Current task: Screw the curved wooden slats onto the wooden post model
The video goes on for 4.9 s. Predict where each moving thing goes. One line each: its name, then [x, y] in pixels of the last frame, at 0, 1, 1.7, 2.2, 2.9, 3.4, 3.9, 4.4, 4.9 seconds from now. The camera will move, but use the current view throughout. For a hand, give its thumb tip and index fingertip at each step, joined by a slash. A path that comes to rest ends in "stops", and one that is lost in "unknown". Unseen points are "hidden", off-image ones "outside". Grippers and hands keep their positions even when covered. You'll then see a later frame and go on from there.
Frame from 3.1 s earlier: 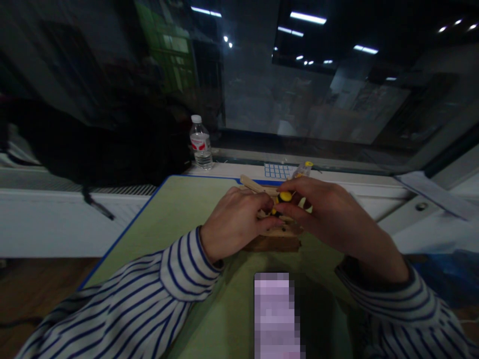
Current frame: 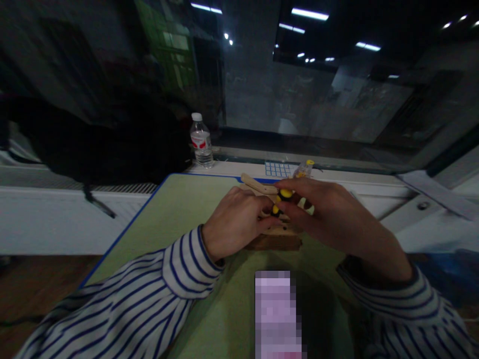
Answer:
right hand: [283, 206]/[273, 194] [285, 203]/[276, 192] [286, 204]/[270, 186] [285, 202]/[272, 192] [283, 201]/[278, 192] [285, 207]/[270, 183] [285, 203]/[275, 193] [279, 204]/[280, 196] [281, 209]/[271, 186]

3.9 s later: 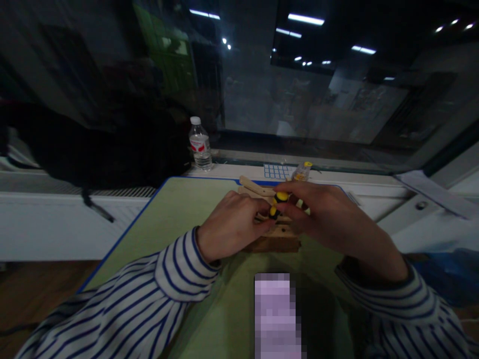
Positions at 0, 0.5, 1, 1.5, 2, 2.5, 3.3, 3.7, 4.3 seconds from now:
right hand: [284, 205]/[273, 195] [278, 206]/[279, 198] [280, 211]/[269, 188] [283, 209]/[270, 198] [279, 208]/[274, 198] [274, 209]/[273, 196] [282, 208]/[268, 197] [280, 209]/[273, 200] [276, 212]/[273, 200]

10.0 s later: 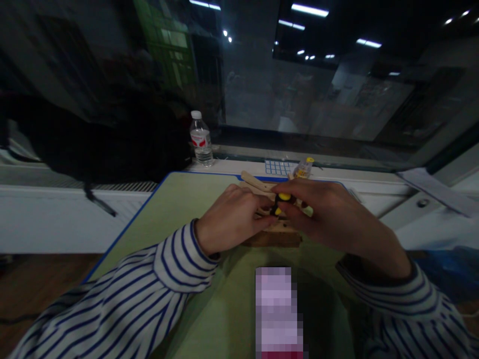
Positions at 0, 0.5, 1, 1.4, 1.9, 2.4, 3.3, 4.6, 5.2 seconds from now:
left hand: [276, 218]/[274, 216] [248, 221]/[249, 216] [242, 217]/[247, 218] stops
right hand: [285, 206]/[273, 197] [287, 209]/[273, 195] [287, 211]/[274, 198] [283, 211]/[273, 196] [285, 214]/[265, 200] [285, 210]/[275, 195] [277, 218]/[261, 207] [279, 207]/[269, 189] [282, 211]/[265, 194]

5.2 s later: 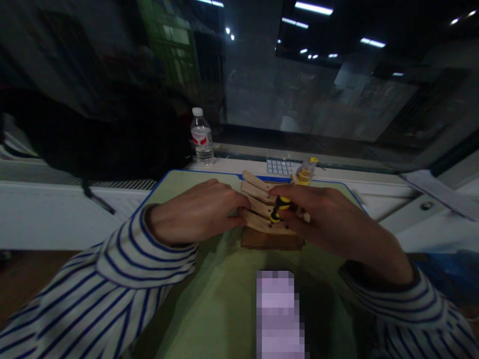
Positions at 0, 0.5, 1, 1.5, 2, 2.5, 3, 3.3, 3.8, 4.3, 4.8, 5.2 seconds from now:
left hand: [244, 218]/[245, 221] [261, 218]/[259, 218] [279, 221]/[275, 218] [278, 221]/[279, 218] [278, 222]/[281, 219] [280, 220]/[278, 219] [280, 222]/[278, 219] [279, 221]/[276, 220] stops
right hand: [286, 213]/[268, 195] [286, 210]/[271, 191] [286, 208]/[273, 185] [289, 208]/[273, 192] [285, 207]/[276, 192] [288, 205]/[274, 190] [283, 206]/[271, 196] [281, 205]/[270, 197] [280, 205]/[273, 194] [286, 205]/[271, 192] [284, 205]/[274, 195] [283, 206]/[275, 195]

